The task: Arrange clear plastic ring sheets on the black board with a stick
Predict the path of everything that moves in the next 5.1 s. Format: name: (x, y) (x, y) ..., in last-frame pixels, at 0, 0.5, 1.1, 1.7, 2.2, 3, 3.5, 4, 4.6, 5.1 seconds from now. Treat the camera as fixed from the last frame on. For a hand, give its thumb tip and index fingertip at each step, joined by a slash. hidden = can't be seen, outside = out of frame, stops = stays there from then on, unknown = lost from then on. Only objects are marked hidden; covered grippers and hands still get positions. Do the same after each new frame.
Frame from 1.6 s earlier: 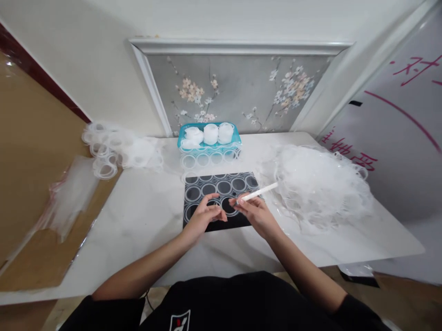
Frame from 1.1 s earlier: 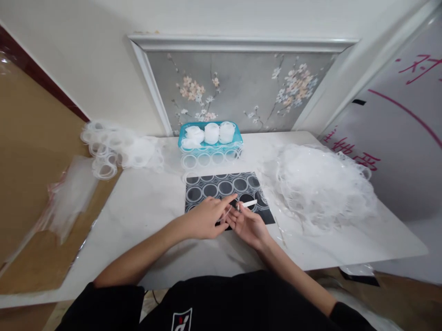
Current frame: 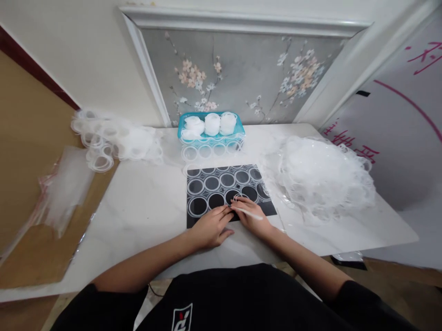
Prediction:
white stick tool: (247, 212) (253, 168) (276, 171) (278, 180) (263, 187) (272, 187) (273, 192) (271, 208) (272, 212) (287, 212)
bunch of thin clear plastic rings: hidden hidden (241, 184) (246, 187) (234, 185) (233, 201) (241, 217) (240, 242) (243, 240) (259, 235)
left hand: (233, 233)/(236, 214) (232, 234)/(234, 218) (238, 187)/(238, 187) (244, 192)/(242, 192) (234, 183)/(234, 185) (229, 187)/(226, 190) (234, 212)/(229, 209) (234, 229)/(238, 222) (232, 233)/(239, 230) (251, 227)/(265, 230)
right hand: (234, 210)/(228, 209) (248, 167)/(247, 173) (251, 177)/(251, 179) (259, 183)/(257, 184) (243, 191)/(240, 192) (259, 199)/(256, 202) (256, 213)/(251, 217) (261, 236)/(255, 239) (261, 240)/(257, 244) (279, 237)/(273, 240)

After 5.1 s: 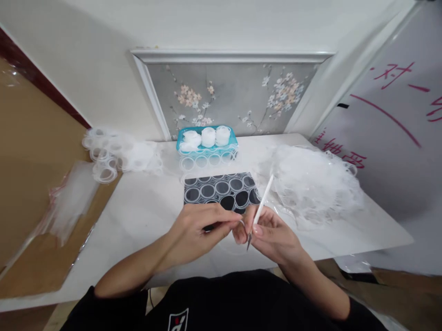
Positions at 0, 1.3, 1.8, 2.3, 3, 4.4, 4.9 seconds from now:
white stick tool: (261, 207) hidden hidden (234, 196) (229, 203) (247, 166) (236, 171)
bunch of thin clear plastic rings: (239, 228) hidden hidden hidden hidden hidden (211, 188)

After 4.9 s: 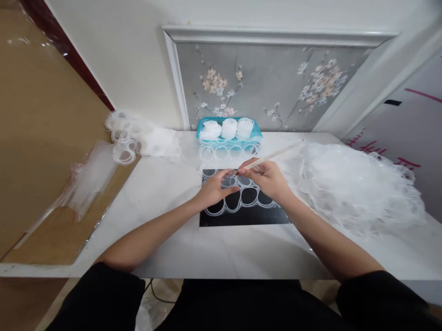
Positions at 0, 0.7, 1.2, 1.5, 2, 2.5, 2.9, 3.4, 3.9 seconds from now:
white stick tool: (269, 156) (259, 180) (261, 180) (257, 185) (233, 193) (233, 196) (228, 205) (259, 163) (283, 143)
bunch of thin clear plastic rings: (235, 176) (220, 188) (229, 193) (239, 199) (235, 193) (232, 189) (230, 187) (252, 188) (266, 176)
left hand: (240, 189)/(236, 177) (217, 177)/(225, 183) (226, 180)/(237, 186) (228, 186)/(231, 186) (215, 241)/(216, 227) (215, 241)/(217, 227) (212, 243)/(217, 227) (219, 201)/(216, 177) (261, 176)/(264, 169)
right hand: (239, 171)/(240, 174) (243, 189)/(241, 189) (245, 196)/(243, 196) (249, 186)/(245, 190) (216, 209)/(217, 209) (217, 212)/(217, 212) (223, 189)/(217, 189) (242, 170)/(241, 173) (274, 151)/(267, 155)

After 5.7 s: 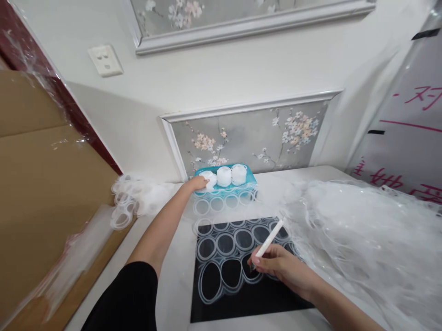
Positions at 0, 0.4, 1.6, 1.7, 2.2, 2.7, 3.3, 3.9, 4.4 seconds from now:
white stick tool: (268, 242) (269, 240) (270, 239) (270, 239) (270, 240) (287, 240) (298, 260) (309, 280) (221, 243)
clear plastic ring sheet: (233, 236) (233, 236) (233, 236) (233, 236) (233, 236) (233, 236) (237, 244) (238, 254) (234, 253)
left hand: (211, 183)/(208, 183) (212, 183)/(208, 185) (212, 180)/(209, 182) (211, 181)/(208, 182) (211, 185)/(209, 184) (208, 180)/(208, 180) (200, 306)/(195, 318) (195, 329)/outside outside/(211, 291)
right hand: (253, 260)/(254, 265) (255, 259)/(256, 262) (254, 258)/(254, 262) (254, 258)/(254, 262) (255, 257)/(255, 261) (276, 267)/(279, 271) (308, 298)/(314, 303) outside (206, 260)/(209, 260)

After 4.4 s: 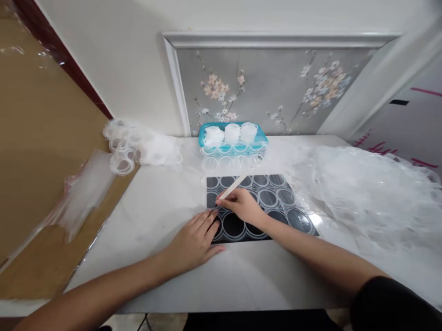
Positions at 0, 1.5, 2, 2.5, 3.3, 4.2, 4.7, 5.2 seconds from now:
white stick tool: (231, 188) (273, 140) (252, 190) (251, 196) (269, 193) (300, 163) (298, 188) (290, 189)
stack of clear plastic discs: hidden hidden hidden (229, 199) (247, 196) (275, 158) (267, 193) (265, 192)
right hand: (218, 201)/(218, 202) (261, 149)/(259, 152) (233, 201)/(233, 204) (233, 206)/(230, 210) (251, 199)/(249, 203) (280, 164)/(272, 163) (281, 188)/(274, 190) (270, 195)/(266, 198)

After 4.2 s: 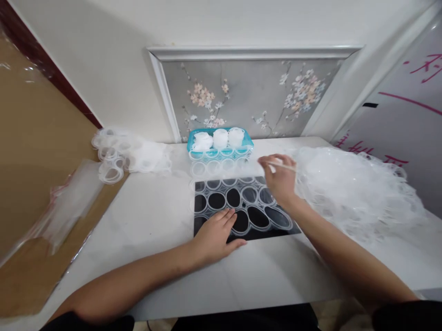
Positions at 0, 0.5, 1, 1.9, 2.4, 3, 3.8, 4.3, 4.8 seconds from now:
white stick tool: (280, 165) (280, 188) (274, 191) (293, 187) (290, 186) (288, 187) outside (354, 164) hidden
stack of clear plastic discs: (257, 162) (252, 195) (251, 194) (266, 190) (265, 190) (265, 192) (414, 127) (335, 169) hidden
left hand: (247, 243)/(237, 216) (264, 237)/(251, 209) (262, 236)/(252, 209) (278, 236)/(268, 206) (276, 236)/(265, 208) (273, 233)/(264, 205) (288, 200)/(278, 187) (290, 192)/(286, 189) (319, 166)/(320, 148)
right hand: (262, 167)/(256, 167) (264, 189)/(259, 192) (255, 197)/(252, 200) (272, 191)/(268, 198) (269, 193)/(265, 196) (268, 195)/(264, 197) (402, 136)/(393, 135) (339, 173)/(333, 174) unknown

